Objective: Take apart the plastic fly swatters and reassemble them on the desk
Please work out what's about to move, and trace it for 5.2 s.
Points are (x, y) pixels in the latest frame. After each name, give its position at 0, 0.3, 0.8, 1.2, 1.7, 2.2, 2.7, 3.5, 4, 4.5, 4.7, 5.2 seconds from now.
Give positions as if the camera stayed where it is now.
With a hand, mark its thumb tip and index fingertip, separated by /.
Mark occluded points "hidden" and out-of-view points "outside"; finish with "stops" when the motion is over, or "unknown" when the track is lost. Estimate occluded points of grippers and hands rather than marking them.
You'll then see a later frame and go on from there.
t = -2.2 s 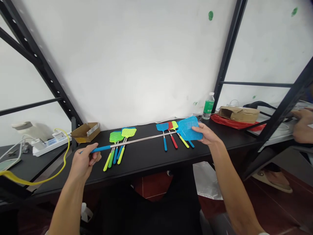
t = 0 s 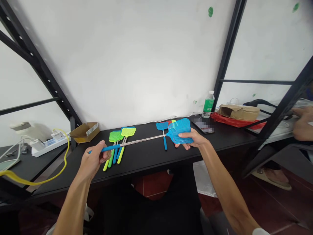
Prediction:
blue telescopic fly swatter: (151, 138) (150, 139) (151, 144) (157, 138) (163, 131) (157, 132) stops
neon yellow telescopic fly swatter: (125, 142) (125, 142) (125, 142) (125, 142) (125, 142) (125, 142) (126, 142) (136, 144) (156, 137) (157, 141) stops
left hand: (105, 143)/(104, 159) (107, 146)/(105, 160) (122, 145)/(120, 160) (137, 149)/(137, 160) (153, 153)/(156, 157) (133, 152)/(132, 147) (132, 154)/(131, 150) (129, 153)/(132, 149) (144, 151)/(147, 143) (148, 153)/(148, 152) (148, 152)/(149, 157) (149, 153)/(151, 160)
right hand: (179, 136)/(175, 139) (179, 136)/(176, 139) (167, 143)/(164, 146) (175, 125)/(173, 129) (150, 146)/(148, 150) (159, 140)/(162, 142) (158, 147)/(158, 139) (158, 148)/(157, 144) (158, 135)/(153, 136) (157, 137)/(159, 142) stops

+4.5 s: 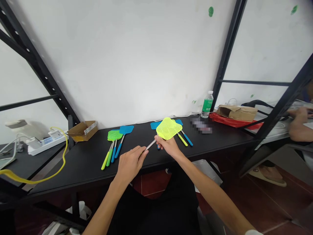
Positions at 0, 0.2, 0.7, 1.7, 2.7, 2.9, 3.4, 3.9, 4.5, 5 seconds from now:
neon yellow telescopic fly swatter: (156, 140) (156, 140) (156, 140) (156, 140) (161, 139) (162, 138) (160, 138) (160, 137) (159, 133) (143, 133)
left hand: (146, 152)/(147, 151) (147, 151)/(147, 156) (148, 152)/(149, 159) (146, 153)/(146, 150) (149, 154)/(150, 163) (148, 154)/(145, 164) (142, 155)/(139, 163) (130, 157)/(129, 158) (123, 149)/(121, 146) (133, 144)/(136, 150)
right hand: (156, 136)/(157, 142) (157, 135)/(158, 141) (157, 136)/(158, 141) (160, 132)/(154, 139) (166, 128)/(166, 131) (168, 127)/(169, 130) (173, 124)/(173, 126) (182, 120)/(184, 122) (178, 120)/(172, 124) (174, 123)/(169, 127)

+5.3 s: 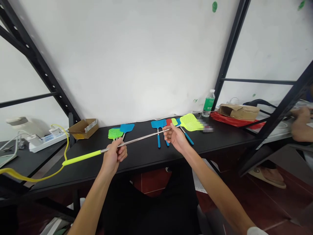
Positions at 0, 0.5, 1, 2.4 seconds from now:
neon yellow telescopic fly swatter: (144, 137) (144, 136) (138, 134) (133, 133)
left hand: (123, 137)/(119, 153) (120, 140)/(113, 153) (94, 140)/(88, 155) unknown
right hand: (170, 123)/(164, 129) (175, 120)/(172, 126) (195, 115)/(192, 120) (206, 113)/(198, 116)

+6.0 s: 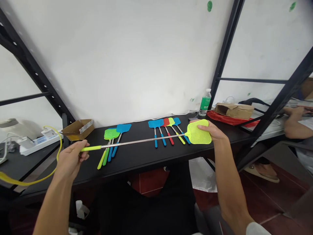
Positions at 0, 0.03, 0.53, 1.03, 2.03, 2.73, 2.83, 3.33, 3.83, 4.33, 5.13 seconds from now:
neon yellow telescopic fly swatter: (147, 140) (148, 140) (151, 144) (153, 142) (156, 142) (141, 136) (141, 136) (141, 136) (141, 134) (147, 134) (148, 131)
left hand: (88, 142)/(88, 147) (90, 143)/(90, 147) (103, 157)/(102, 160) (112, 156)/(113, 156) (130, 152)/(134, 148) (141, 149)/(141, 141) (144, 152)/(144, 143) (142, 152)/(144, 150) (141, 151)/(143, 148) (143, 153)/(146, 149) (124, 150)/(122, 144)
right hand: (197, 127)/(191, 123) (198, 127)/(192, 123) (197, 124)/(193, 121) (187, 125)/(182, 122) (170, 129)/(166, 127) (172, 126)/(169, 125) (169, 128)/(166, 127) (157, 141)/(155, 139) (157, 143)/(154, 141) (156, 144)/(153, 142) (156, 146)/(154, 144)

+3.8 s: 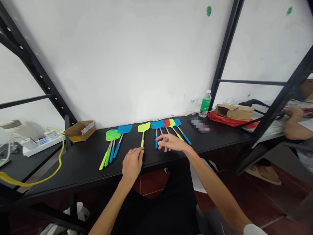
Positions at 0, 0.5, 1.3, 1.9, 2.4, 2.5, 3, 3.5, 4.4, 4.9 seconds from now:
neon yellow telescopic fly swatter: (143, 135) (149, 135) (149, 132) stops
blue telescopic fly swatter: (120, 140) (120, 140) (120, 140) (132, 135) (155, 128) (158, 127) (163, 132) (161, 134) (164, 133) (167, 132)
left hand: (143, 152)/(145, 148) (145, 154)/(148, 149) (126, 151)/(124, 145) (117, 147)/(121, 143) (130, 143)/(133, 138) (134, 145)/(137, 138) (149, 151)/(151, 147) (150, 152)/(150, 150) (153, 153)/(151, 163) (145, 155)/(146, 155)
right hand: (158, 143)/(156, 142) (158, 144)/(155, 143) (158, 147)/(155, 144) (160, 143)/(157, 141) (164, 129)/(161, 131) (167, 126)/(163, 130) (163, 134)/(157, 135) (159, 133)/(160, 137) (163, 129)/(166, 135) (177, 120)/(179, 125)

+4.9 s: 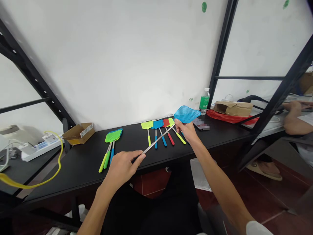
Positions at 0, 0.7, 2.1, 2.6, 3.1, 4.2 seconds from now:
blue telescopic fly swatter: (166, 132) (158, 131) (153, 141) (150, 140) (146, 144) (148, 149)
left hand: (144, 156)/(144, 156) (128, 153)/(132, 146) (137, 146)/(142, 155) (132, 147)/(127, 158) (120, 151)/(115, 164) (126, 153)/(127, 158)
right hand: (176, 120)/(177, 124) (173, 120)/(166, 124) (156, 135)/(153, 140) (163, 130)/(161, 136) (162, 132)/(162, 137) (160, 142)/(159, 151)

